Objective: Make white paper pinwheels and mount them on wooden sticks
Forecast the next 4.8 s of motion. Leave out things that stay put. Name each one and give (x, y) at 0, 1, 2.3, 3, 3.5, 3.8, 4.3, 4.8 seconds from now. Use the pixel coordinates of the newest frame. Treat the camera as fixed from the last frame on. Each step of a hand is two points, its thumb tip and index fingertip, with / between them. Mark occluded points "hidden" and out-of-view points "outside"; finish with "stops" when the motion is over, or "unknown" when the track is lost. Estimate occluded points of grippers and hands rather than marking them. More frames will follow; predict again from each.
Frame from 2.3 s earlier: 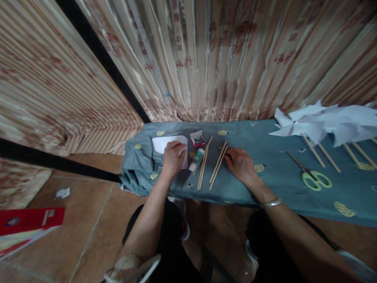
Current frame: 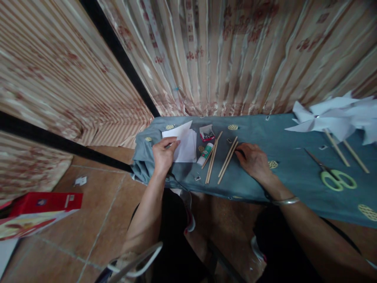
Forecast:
square white paper sheet: (178, 137) (271, 166) (258, 160) (259, 161) (260, 160) (264, 161) (266, 160) (277, 157)
left hand: (180, 141)/(179, 141) (274, 184)/(276, 185) (261, 198)/(261, 174) (261, 199)/(260, 175) (258, 198)/(259, 173) (257, 196)/(259, 173) (260, 194)/(261, 172) (275, 183)/(291, 177)
right hand: (238, 151)/(235, 150) (309, 177)/(294, 162) (271, 157)/(267, 159) (272, 157)/(267, 158) (270, 170)/(278, 154) (302, 177)/(303, 161) (293, 174)/(292, 173) (298, 189)/(293, 190)

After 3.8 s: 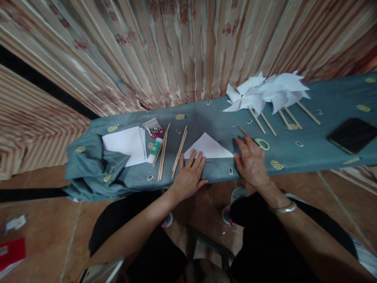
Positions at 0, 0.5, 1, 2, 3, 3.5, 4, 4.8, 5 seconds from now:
square white paper sheet: (207, 147) (207, 145) (209, 142) (212, 154) (211, 152) (211, 152) (210, 152) (213, 152) (213, 153)
left hand: (207, 180)/(205, 159) (207, 178)/(206, 157) (212, 165)/(223, 157) (202, 167)/(204, 165) (212, 182)/(215, 161) (212, 181)/(215, 160) (212, 181)/(215, 160) (209, 182)/(213, 162) (203, 186)/(205, 166)
right hand: (235, 153)/(235, 140) (229, 152)/(229, 152) (227, 166)/(225, 168) (231, 163)/(227, 163) (224, 151)/(226, 153) (224, 150)/(226, 153) (224, 150)/(225, 152) (225, 160)/(231, 144) (236, 158)/(237, 145)

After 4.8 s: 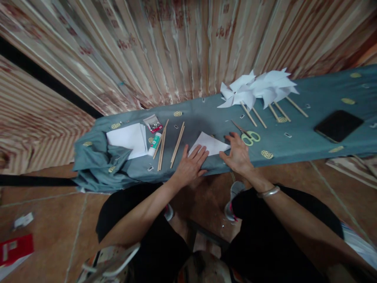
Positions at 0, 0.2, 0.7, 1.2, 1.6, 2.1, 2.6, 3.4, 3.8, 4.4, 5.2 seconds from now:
square white paper sheet: (208, 145) (208, 146) (206, 146) (206, 145) (207, 146) (208, 147) (211, 142) (211, 136) (210, 130) (207, 132) (196, 125)
left hand: (205, 172)/(208, 153) (199, 176)/(200, 157) (191, 185)/(190, 165) (192, 183)/(190, 164) unknown
right hand: (219, 151)/(224, 137) (229, 150)/(231, 138) (235, 147)/(228, 140) (231, 140)/(226, 139) (223, 145)/(219, 141) (224, 146)/(222, 143) (227, 143)/(229, 144) (227, 142)/(223, 137) (227, 136)/(226, 130) (221, 139)/(223, 128) (246, 139)/(247, 137)

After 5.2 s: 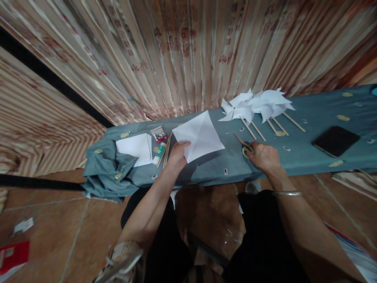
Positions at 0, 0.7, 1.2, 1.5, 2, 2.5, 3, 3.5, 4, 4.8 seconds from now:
square white paper sheet: (199, 137) (190, 133) (203, 140) (205, 135) (190, 120) (194, 123) (196, 123) (195, 125) (194, 124) (198, 127)
green-handled scissors: (245, 146) (225, 143) (224, 145) (228, 143) (209, 167) (209, 165) stops
left hand: (194, 142)/(191, 138) (181, 126)/(182, 125) (196, 135)/(192, 134) (194, 134)/(190, 133) (179, 126)/(176, 124) (183, 128)/(181, 126) (186, 127)/(181, 127) (185, 127)/(181, 128) (183, 127)/(180, 127) (187, 130)/(185, 129)
right hand: (247, 151)/(248, 149) (226, 140)/(223, 143) (215, 142)/(220, 141) (221, 140)/(224, 141) (205, 172)/(200, 169) (205, 169)/(200, 166) stops

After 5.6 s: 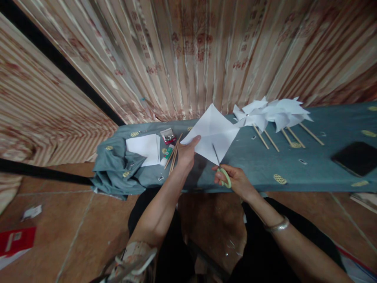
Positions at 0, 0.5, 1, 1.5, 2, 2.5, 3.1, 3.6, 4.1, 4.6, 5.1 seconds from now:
square white paper sheet: (213, 134) (215, 136) (217, 137) (217, 138) (217, 138) (208, 132) (215, 151) (225, 162) (222, 147) (209, 139) (199, 128)
green-handled scissors: (220, 168) (222, 168) (223, 168) (223, 167) (223, 168) (222, 170) (260, 156) (250, 161) (242, 154) (230, 157) (216, 178)
left hand: (202, 136)/(198, 136) (205, 137)/(200, 137) (206, 138)/(202, 138) (206, 139)/(202, 138) (206, 139)/(202, 139) (198, 134)/(194, 133) (205, 147)/(201, 144) (210, 149)/(211, 152) (229, 163)/(223, 155) (213, 151)/(208, 147) (202, 140)/(196, 134)
right hand: (215, 173)/(212, 173) (215, 172)/(213, 172) (215, 172)/(213, 173) (215, 171)/(214, 172) (215, 171)/(215, 175) (218, 175)/(215, 177) (243, 162)/(248, 152) (237, 167)/(240, 162) (228, 156)/(233, 153) (219, 161)/(222, 157) (209, 182)/(206, 181)

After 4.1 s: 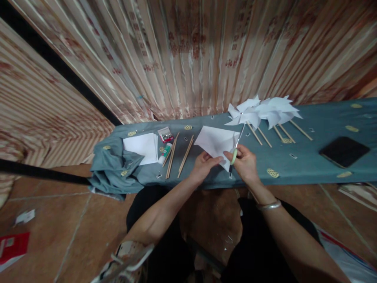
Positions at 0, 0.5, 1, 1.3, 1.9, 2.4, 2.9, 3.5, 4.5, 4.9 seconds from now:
square white paper sheet: (217, 144) (205, 136) (196, 126) (201, 128) (202, 129) (202, 129) (201, 129) (200, 129) (206, 133) (206, 133)
green-handled scissors: (236, 149) (225, 153) (212, 173) (213, 170) (212, 169) (212, 169) (212, 168) (213, 168) stops
left hand: (224, 158)/(218, 151) (209, 147)/(205, 144) (199, 137)/(192, 132) (203, 140)/(198, 136) (204, 141)/(200, 139) (204, 141)/(200, 138) (203, 140)/(199, 138) (201, 139)/(198, 137) (205, 144)/(202, 144) (207, 145)/(203, 145)
right hand: (223, 152)/(228, 149) (215, 157)/(217, 154) (206, 177)/(203, 176) (206, 173)/(204, 175) (206, 172)/(204, 174) (206, 172)/(205, 175) (205, 174)/(205, 174) (205, 174)/(205, 174) (207, 171)/(207, 171) (208, 171)/(207, 171)

